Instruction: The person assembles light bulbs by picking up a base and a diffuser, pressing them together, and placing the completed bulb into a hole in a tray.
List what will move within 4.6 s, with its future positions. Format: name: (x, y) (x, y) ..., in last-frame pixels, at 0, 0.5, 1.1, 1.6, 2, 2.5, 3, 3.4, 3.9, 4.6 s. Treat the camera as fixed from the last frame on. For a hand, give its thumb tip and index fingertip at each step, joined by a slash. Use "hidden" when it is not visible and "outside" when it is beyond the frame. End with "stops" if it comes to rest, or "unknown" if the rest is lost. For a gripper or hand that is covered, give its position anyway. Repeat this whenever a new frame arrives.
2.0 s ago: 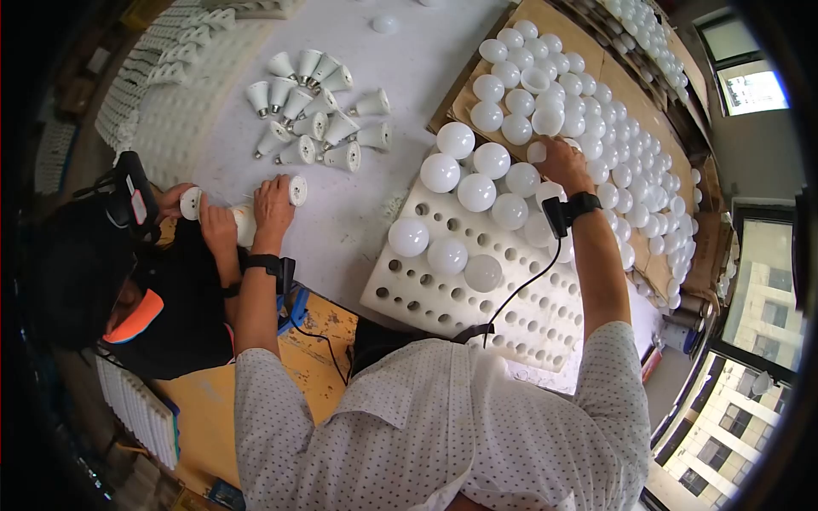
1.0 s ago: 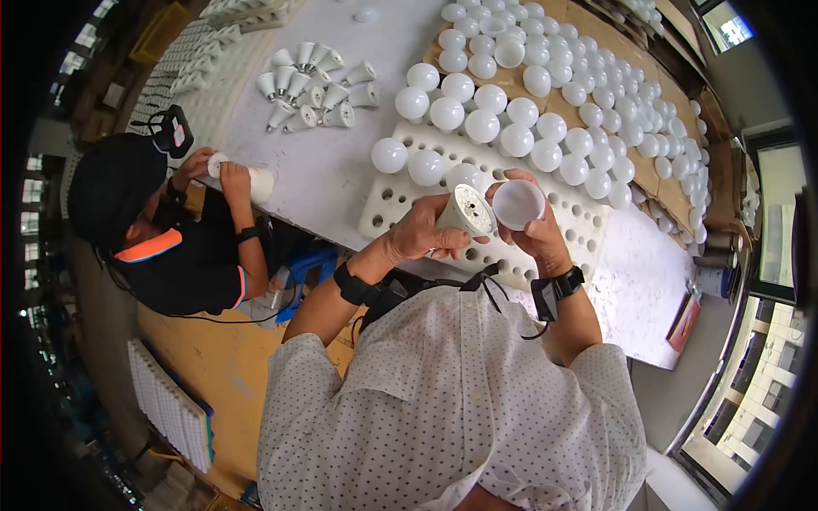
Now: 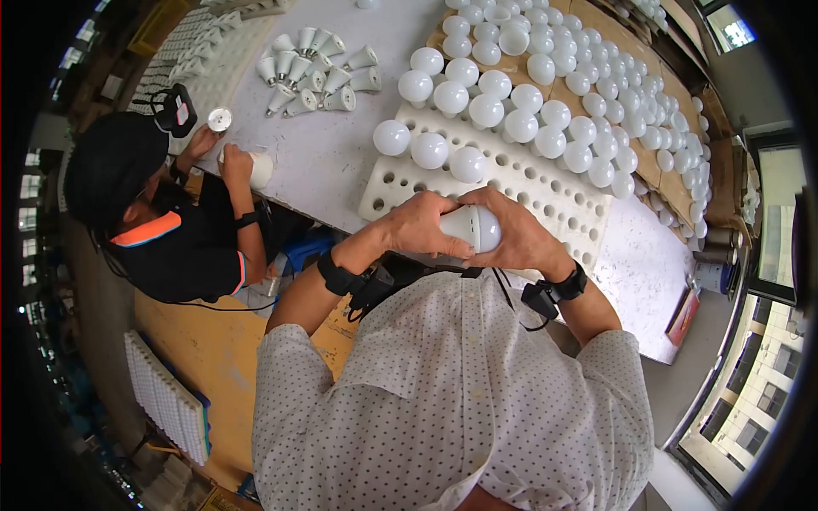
white bulb base: (458, 226) (464, 235) (493, 181) hidden hidden hidden hidden hidden hidden hidden
white dome diffuser: (484, 229) (491, 242) (509, 180) (503, 177) stops
white bulb base: hidden (297, 124) (297, 124) (297, 124) (303, 122) (303, 128) (413, 157) (480, 206) (468, 222) (460, 224)
white dome diffuser: hidden hidden hidden hidden hidden (557, 42) (544, 147) (528, 199) (516, 216) (494, 225)
left hand: (466, 254)/(462, 232) (475, 258)/(466, 230) (384, 151)/(381, 145) (285, 131)/(282, 110) (292, 134)/(294, 114) (305, 142)/(296, 127) (424, 184)/(434, 159) (485, 241)/(496, 216) (484, 254)/(481, 226) (469, 257)/(464, 230)
right hand: (470, 263)/(463, 200) (472, 253)/(472, 225) (499, 197)/(504, 156) (516, 39)/(522, 19) (501, 33)/(522, 20) (543, 41)/(565, 34) (564, 150)/(543, 122) (552, 216)/(524, 166) (503, 250)/(505, 184) (474, 260)/(475, 195)

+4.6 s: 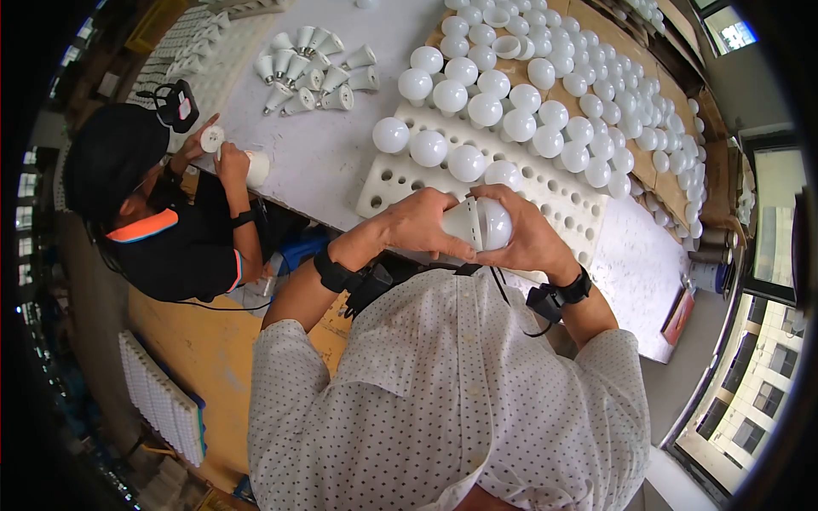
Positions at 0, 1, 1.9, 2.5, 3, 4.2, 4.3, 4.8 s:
white bulb base: (460, 222) (529, 207) hidden hidden hidden hidden hidden hidden
white dome diffuser: (493, 224) (555, 210) (534, 193) stops
white bulb base: hidden (303, 113) (298, 116) (312, 122) (494, 188) (495, 240) (497, 232) hidden
white dome diffuser: hidden hidden (539, 70) (576, 125) (531, 187) (511, 248) (510, 242) (562, 204)
left hand: (469, 255)/(463, 228) (410, 186)/(404, 175) (290, 139)/(290, 115) (324, 137)/(317, 127) (489, 221)/(500, 205) (491, 267)/(485, 247) (492, 265)/(483, 247) (452, 194)/(446, 188)
right hand: (473, 258)/(475, 194) (540, 221)/(554, 187) (533, 80)/(536, 53) (570, 134)/(575, 102) (548, 205)/(526, 156) (489, 263)/(493, 228) (494, 264)/(504, 226) (555, 216)/(566, 186)

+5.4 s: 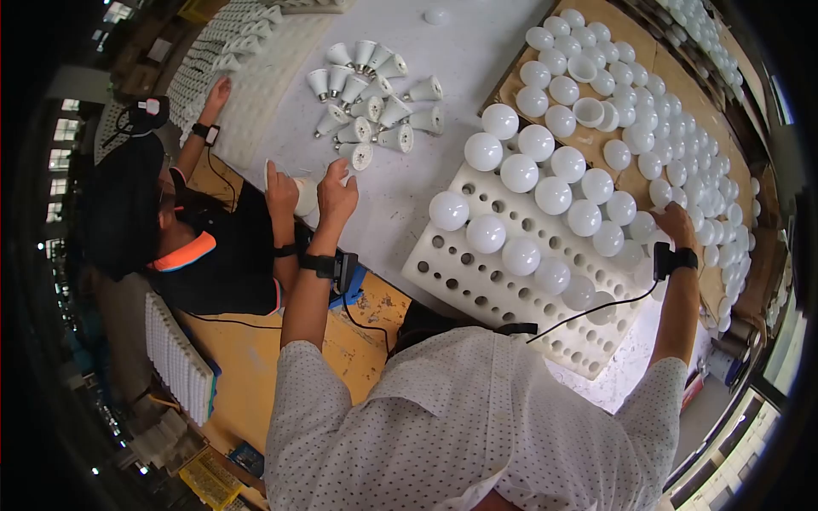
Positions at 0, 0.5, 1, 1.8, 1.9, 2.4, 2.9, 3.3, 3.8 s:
white bulb base: (359, 157) (370, 171) (451, 309) (537, 373) (535, 373) (523, 372) (522, 385) (548, 384) hidden
white dome diffuser: hidden (684, 256) (616, 318) (577, 346) (576, 346) (548, 357) (537, 365) (555, 365) (620, 323)
left hand: (349, 178)/(345, 160) (356, 177)/(352, 157) (436, 270)/(452, 240) (528, 369)/(540, 339) (526, 369)/(539, 339) (516, 368)/(520, 341) (515, 379)/(517, 345) (532, 381)/(530, 351) (538, 338)/(542, 317)
right hand: (651, 212)/(667, 210) (690, 267)/(694, 238) (613, 347)/(619, 283) (582, 371)/(574, 310) (581, 372)/(573, 310) (525, 379)/(547, 323) (513, 373)/(532, 339) (530, 378)/(552, 356) (609, 329)/(631, 308)

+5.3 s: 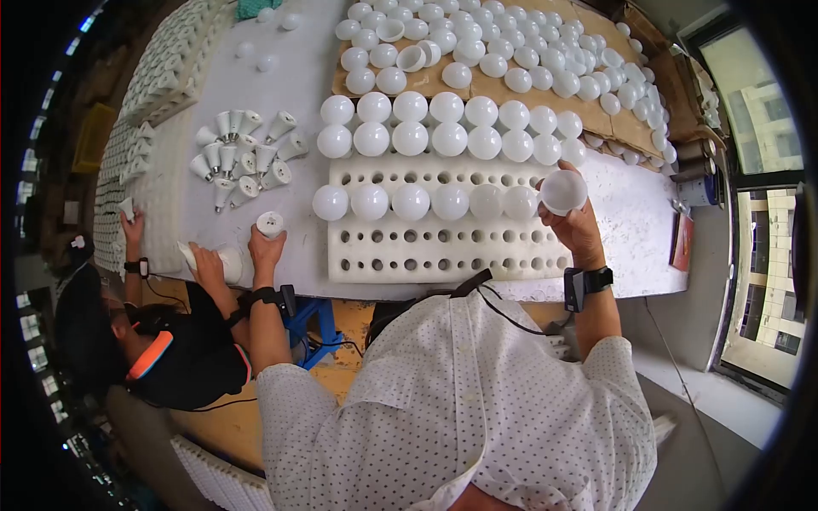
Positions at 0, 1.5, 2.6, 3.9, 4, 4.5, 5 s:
white bulb base: (270, 226) (462, 273) (480, 287) hidden hidden hidden hidden
white dome diffuser: (562, 192) (488, 261) (497, 276) (578, 207) stops
white bulb base: hidden hidden hidden (238, 215) (238, 215) (238, 215) (267, 221)
white dome diffuser: hidden hidden hidden hidden hidden (615, 102) (560, 209)
left hand: (282, 236)/(266, 224) (473, 299)/(461, 277) (497, 282)/(484, 281) (362, 249)/(361, 246) (337, 254)/(337, 251) (235, 232)/(223, 212) (271, 234)/(256, 215)
right hand: (571, 212)/(555, 164) (484, 310)/(470, 247) (483, 297)/(485, 275) (565, 90)/(573, 66) (561, 90)/(568, 67) (616, 98)/(616, 90) (548, 231)/(552, 181)

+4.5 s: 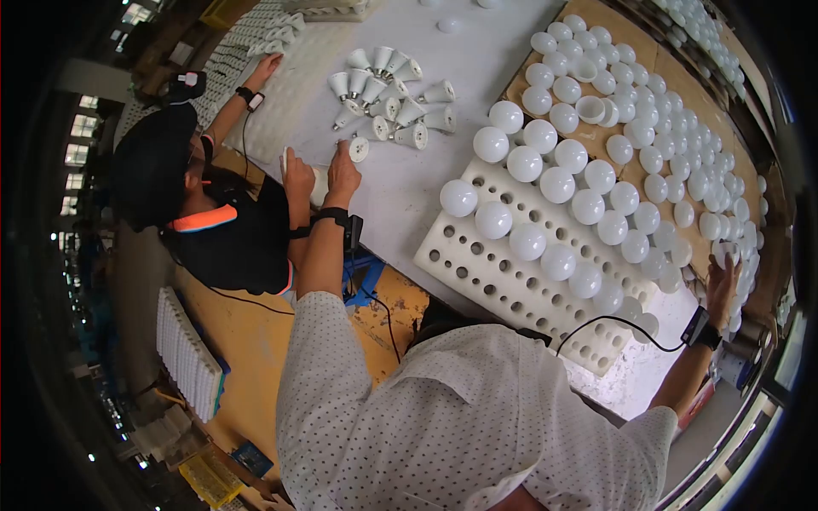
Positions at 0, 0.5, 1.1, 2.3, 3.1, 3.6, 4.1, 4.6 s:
white bulb base: (357, 149) (383, 172) (507, 303) (520, 336) (546, 346) hidden hidden hidden
white dome diffuser: (723, 253) (633, 326) (584, 318) (545, 346) (561, 355) (631, 352) stops
left hand: (347, 164)/(345, 139) (379, 185)/(374, 160) (504, 335)/(522, 309) (517, 366)/(519, 338) (537, 365)/(541, 339) (424, 229)/(418, 223) (427, 239)/(421, 240) (369, 182)/(360, 159)
right hand: (727, 256)/(731, 246) (622, 343)/(647, 301) (593, 349)/(586, 285) (520, 375)/(540, 320) (543, 369)/(570, 347) (629, 358)/(655, 345) (705, 237)/(727, 227) (732, 245)/(741, 240)

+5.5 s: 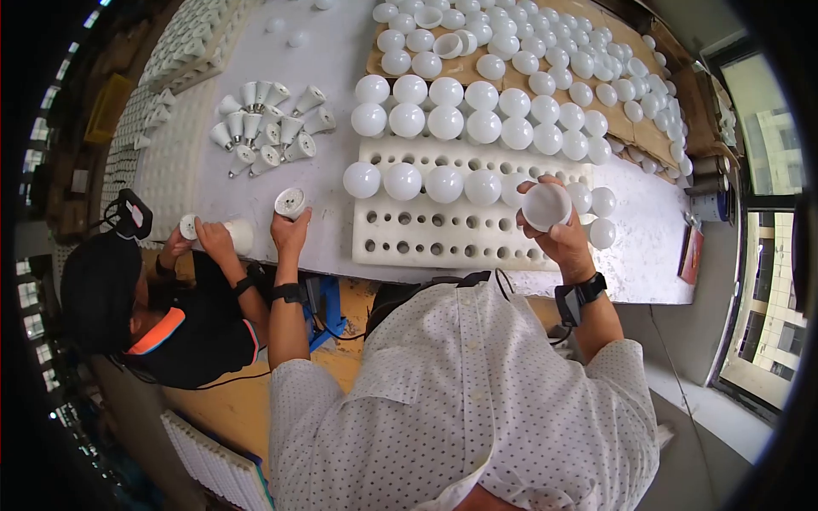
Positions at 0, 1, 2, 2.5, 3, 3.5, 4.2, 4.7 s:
white bulb base: (290, 206) (446, 251) (481, 256) hidden hidden hidden hidden hidden
white dome diffuser: (546, 206) (491, 237) (512, 255) (579, 230) stops
white bulb base: hidden hidden hidden hidden (234, 187) (249, 185) (286, 208) (429, 249)
white dome diffuser: hidden hidden hidden hidden (457, 39) (495, 41) (525, 179) (488, 214)
left hand: (311, 211)/(297, 199) (462, 278)/(460, 253) (473, 283)/(469, 257) (414, 240)/(416, 229) (336, 216)/(336, 210) (249, 201)/(240, 179) (308, 214)/(306, 193) (454, 262)/(461, 239)
right hand: (557, 228)/(540, 176) (491, 272)/(472, 208) (496, 276)/(508, 239) (575, 215)/(586, 191) (477, 56)/(457, 25) (496, 54)/(501, 24) (532, 194)/(515, 149) (504, 234)/(474, 178)

